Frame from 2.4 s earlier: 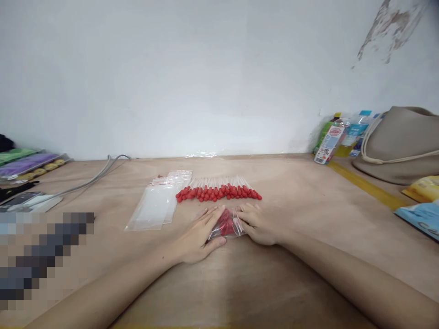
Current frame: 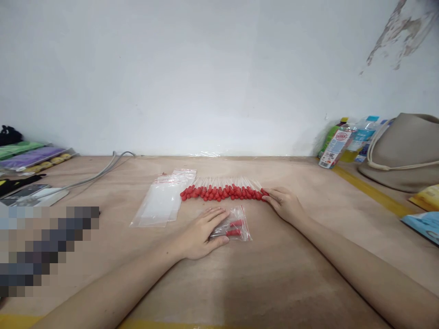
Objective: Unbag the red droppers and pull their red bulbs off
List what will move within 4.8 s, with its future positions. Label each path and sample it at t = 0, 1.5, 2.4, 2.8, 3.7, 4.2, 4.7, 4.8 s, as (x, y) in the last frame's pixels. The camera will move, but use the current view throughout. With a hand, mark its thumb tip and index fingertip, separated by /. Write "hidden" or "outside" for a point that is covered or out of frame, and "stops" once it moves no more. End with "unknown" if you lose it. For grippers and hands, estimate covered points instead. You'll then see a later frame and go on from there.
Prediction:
clear zip bag: (230, 226) (228, 228) (231, 230) (222, 224) (216, 239) (215, 238) (213, 236) (212, 236)
bunch of red droppers: (230, 229) (229, 229) (244, 225) (257, 201) (262, 191) stops
left hand: (227, 240)/(231, 213) (226, 237)/(231, 213) (226, 241)/(232, 215) (226, 238)/(217, 222) (225, 234)/(233, 222) (224, 228)/(225, 210) (216, 214)/(214, 206) (211, 216)/(208, 205)
right hand: (265, 196)/(262, 191) (238, 232)/(235, 227) (244, 233)/(246, 224) (262, 196)/(257, 190) (263, 196)/(256, 190) (258, 202)/(255, 191) (238, 252)/(222, 228) (238, 251)/(223, 228)

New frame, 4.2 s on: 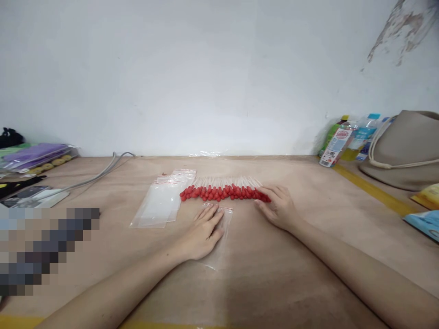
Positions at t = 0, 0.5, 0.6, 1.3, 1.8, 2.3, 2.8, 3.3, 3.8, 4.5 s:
clear zip bag: (214, 238) (213, 236) (211, 236) (152, 200) (157, 202) stops
glass dropper tube: hidden hidden hidden hidden (261, 185) (256, 180) (229, 214) (230, 215) (228, 217) (229, 221)
red dropper bulb: hidden hidden hidden hidden (269, 192) (265, 187) (240, 213) (236, 216) (234, 218) (237, 222)
left hand: (224, 228)/(225, 210) (215, 214)/(213, 206) (211, 216)/(207, 205) (158, 183)/(154, 179) (170, 178)/(168, 175) (220, 218)/(223, 199) (228, 217)/(234, 211) (229, 219)/(234, 213) (227, 218)/(231, 216) (227, 223)/(231, 225)
right hand: (258, 202)/(255, 190) (237, 251)/(222, 227) (238, 251)/(223, 228) (278, 184)/(276, 185) (270, 189)/(271, 193) (268, 190)/(268, 190) (240, 215)/(239, 212) (237, 220)/(229, 212) (236, 220)/(228, 213) (241, 224)/(233, 218)

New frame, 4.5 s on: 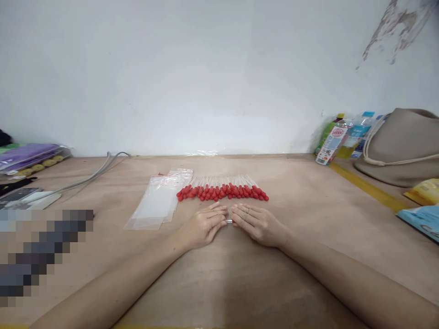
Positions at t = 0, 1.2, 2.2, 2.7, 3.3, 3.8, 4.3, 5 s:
glass dropper tube: (227, 221) (204, 205) (234, 208) stops
red dropper bulb: (235, 222) (252, 204) stops
glass dropper tube: hidden hidden hidden hidden hidden (236, 173) (232, 217) (230, 219)
red dropper bulb: hidden hidden hidden hidden (226, 187) (224, 185) (216, 214) (221, 220)
left hand: (225, 223)/(229, 225) (195, 215)/(206, 203) (238, 216)/(238, 219) (249, 236)/(246, 218) (234, 185)/(228, 187) (220, 189)/(219, 191) (210, 217)/(210, 214) (226, 223)/(230, 217)
right hand: (239, 224)/(231, 218) (255, 208)/(252, 204) (250, 208)/(251, 208) (250, 208)/(252, 207) (254, 200)/(254, 203) (258, 198)/(260, 188) (237, 222)/(232, 213) (235, 225)/(228, 215)

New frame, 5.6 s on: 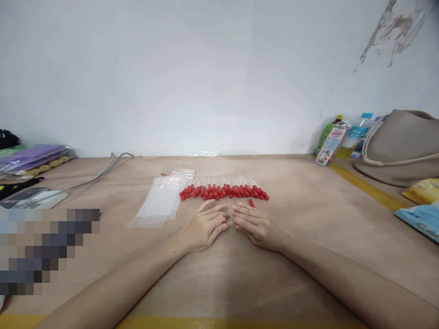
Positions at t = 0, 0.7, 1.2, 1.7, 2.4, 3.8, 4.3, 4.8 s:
glass dropper tube: (232, 223) (232, 228) (242, 205) (242, 204) (239, 210) stops
red dropper bulb: (226, 222) (223, 227) (199, 213) (181, 203) hidden (183, 204) stops
red dropper bulb: hidden hidden hidden hidden (208, 188) (222, 219) (226, 222) (226, 225)
left hand: (226, 225)/(229, 225) (223, 229)/(228, 229) (196, 206)/(199, 208) (186, 204)/(184, 201) (215, 187)/(213, 185) (219, 222)/(219, 222) (229, 227)/(232, 219) (226, 227)/(230, 227)
right hand: (240, 226)/(231, 221) (247, 230)/(232, 224) (253, 211)/(242, 202) (248, 206)/(244, 208) (231, 221)/(236, 212) (242, 227)/(234, 207) (240, 226)/(231, 219) (239, 229)/(229, 224)

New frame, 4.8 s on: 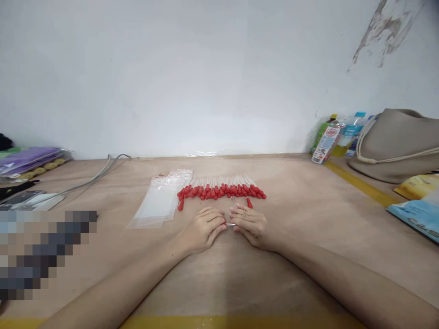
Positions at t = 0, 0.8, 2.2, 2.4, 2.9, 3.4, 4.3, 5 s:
glass dropper tube: (232, 225) (242, 212) stops
red dropper bulb: (224, 224) hidden (195, 201) stops
glass dropper tube: hidden hidden (194, 183) (194, 182) (233, 210) (235, 220) (232, 224) (245, 204)
red dropper bulb: hidden hidden (184, 190) (184, 190) (217, 211) (222, 220) (224, 224) (183, 199)
left hand: (224, 226)/(228, 226) (207, 217)/(211, 217) (190, 187)/(185, 189) (188, 186)/(185, 189) (210, 211)/(212, 210) (228, 228)/(230, 214) (225, 228)/(230, 228) (187, 202)/(188, 195)
right hand: (236, 228)/(227, 223) (250, 217)/(240, 211) (234, 220)/(237, 213) (234, 220)/(237, 212) (242, 219)/(243, 193) (238, 223)/(231, 217) (238, 228)/(231, 224) (253, 205)/(247, 201)

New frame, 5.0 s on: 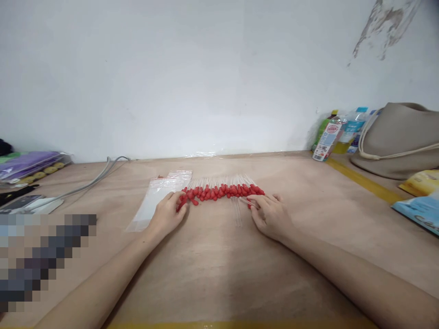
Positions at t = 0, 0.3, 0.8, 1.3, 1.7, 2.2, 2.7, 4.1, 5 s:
glass dropper tube: hidden hidden hidden (191, 183) (192, 172) (240, 221) (236, 224) (246, 201) (242, 208)
red dropper bulb: hidden hidden hidden (183, 194) (183, 186) (226, 221) (229, 224) (172, 201) (175, 209)
left hand: (187, 204)/(187, 196) (195, 205)/(197, 201) (182, 203)/(184, 201) (191, 194)/(187, 197) (181, 192)/(180, 191) (220, 225)/(223, 220) (232, 227)/(236, 224) (176, 201)/(172, 198) (186, 188)/(180, 192)
right hand: (254, 206)/(248, 201) (251, 206)/(247, 208) (239, 214)/(242, 210) (236, 222)/(238, 210) (240, 217)/(241, 198) (240, 224)/(236, 217) (238, 227)/(232, 221) (254, 206)/(250, 206) (239, 217)/(241, 209)

